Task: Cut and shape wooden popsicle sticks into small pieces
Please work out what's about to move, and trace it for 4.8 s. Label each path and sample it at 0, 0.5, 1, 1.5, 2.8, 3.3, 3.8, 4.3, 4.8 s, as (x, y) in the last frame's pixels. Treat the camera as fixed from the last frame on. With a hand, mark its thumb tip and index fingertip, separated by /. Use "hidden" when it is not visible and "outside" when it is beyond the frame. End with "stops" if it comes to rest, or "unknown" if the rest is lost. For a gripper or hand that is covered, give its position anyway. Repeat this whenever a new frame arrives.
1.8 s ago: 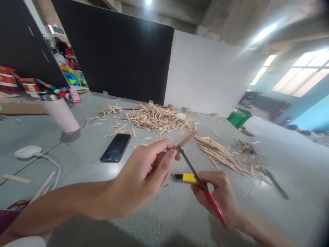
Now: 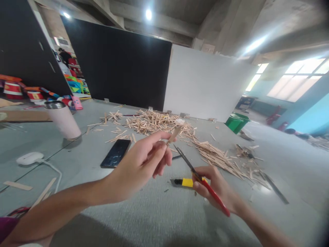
red and yellow scissors: (198, 177) (202, 184) (202, 184) (202, 184) (201, 184) (202, 185) (203, 181) (201, 179) (197, 174)
wooden popsicle stick: (172, 139) (175, 149) (174, 150) (175, 150) (175, 152) (178, 158) (181, 151) (180, 153) (177, 142)
left hand: (171, 144)/(176, 145) (175, 152)/(179, 151) (172, 153)/(177, 153) (174, 154)/(179, 153) (176, 155)/(180, 159) (180, 158)/(187, 165) (182, 150)/(190, 151) (180, 153)/(186, 155) (180, 145)/(183, 146)
right hand: (189, 181)/(203, 191) (196, 187)/(209, 198) (196, 186)/(211, 196) (197, 185)/(212, 195) (198, 184)/(211, 194) (200, 185)/(211, 197) (194, 182)/(209, 190) (196, 189)/(207, 194) (196, 176)/(202, 193)

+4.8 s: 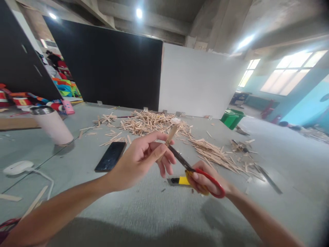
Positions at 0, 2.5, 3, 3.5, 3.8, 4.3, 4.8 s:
red and yellow scissors: (192, 172) hidden (198, 198) (205, 194) (200, 182) (194, 181) (194, 186)
wooden popsicle stick: (168, 141) (170, 151) (170, 151) (169, 150) (168, 149) (167, 143) (169, 145)
left hand: (171, 145)/(175, 146) (170, 165)/(174, 160) (167, 165)/(175, 156) (165, 162)/(172, 161) (165, 153)/(171, 155) (169, 147)/(170, 145) (172, 153)/(172, 150)

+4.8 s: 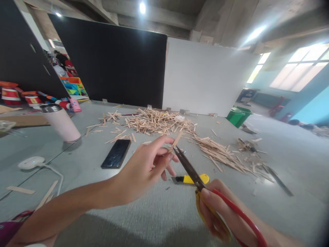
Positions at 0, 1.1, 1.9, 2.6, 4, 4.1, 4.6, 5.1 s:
red and yellow scissors: (201, 187) (201, 192) (197, 183) (202, 187) (198, 195) (198, 194) (198, 195) (201, 182)
wooden popsicle stick: (174, 144) (175, 144) (171, 147) (170, 146) (172, 146) (172, 146) (171, 150) (173, 146)
left hand: (178, 152)/(177, 149) (174, 156)/(177, 152) (164, 151)/(168, 157) (173, 151)/(170, 152) (174, 160)/(172, 153) (173, 160)/(173, 153) (170, 163)/(171, 157) (171, 152)/(172, 152)
right hand: (202, 186)/(210, 225) (194, 190)/(213, 228) (192, 180)/(218, 221) (203, 178)/(210, 232) (198, 192)/(199, 214) (198, 192)/(199, 215) (200, 194)/(213, 236) (199, 175)/(220, 223)

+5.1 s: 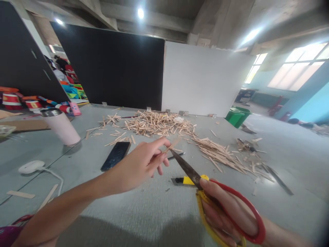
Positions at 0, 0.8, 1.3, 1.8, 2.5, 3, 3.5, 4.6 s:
red and yellow scissors: (199, 183) hidden hidden (196, 203) (197, 198) (196, 197) (195, 194) (193, 195)
wooden popsicle stick: (171, 147) (160, 163) (159, 161) (161, 161) (167, 159) (167, 155) (166, 154) (164, 150)
left hand: (169, 153)/(170, 153) (164, 156)/(157, 170) (164, 156)/(157, 171) (167, 157)/(159, 172) (171, 147)/(170, 162) (168, 143)/(172, 153) (170, 147)/(174, 154) (171, 148)/(176, 159)

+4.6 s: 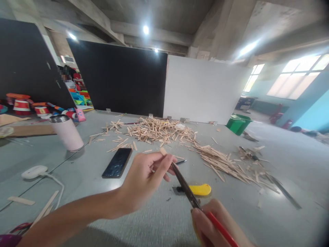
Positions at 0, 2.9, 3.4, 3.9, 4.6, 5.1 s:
wooden popsicle stick: (167, 157) (165, 161) (167, 163) (167, 164) (165, 162) (163, 166)
left hand: (174, 155)/(179, 167) (174, 157)/(169, 174) (175, 159)/(170, 175) (176, 158)/(172, 173) (174, 161)/(168, 175) (171, 166)/(160, 181)

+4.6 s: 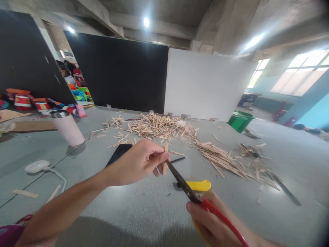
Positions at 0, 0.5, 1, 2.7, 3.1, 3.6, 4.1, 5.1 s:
red and yellow scissors: (194, 199) (192, 197) (198, 201) (197, 197) (195, 195) (192, 193) (193, 192) (196, 191)
wooden popsicle stick: (166, 158) (163, 162) (164, 156) (164, 160) (162, 166) (155, 168) (159, 160) (166, 145)
left hand: (174, 157)/(168, 171) (171, 162)/(161, 177) (173, 151)/(170, 164) (175, 155)/(168, 170) (174, 159)/(165, 176) (167, 164)/(157, 177) (167, 150)/(167, 157) (179, 152)/(177, 155)
right hand: (183, 200)/(207, 226) (184, 201)/(211, 240) (201, 203)/(207, 243) (199, 195)/outside (191, 193)/(217, 241) (189, 186)/(215, 225) unknown

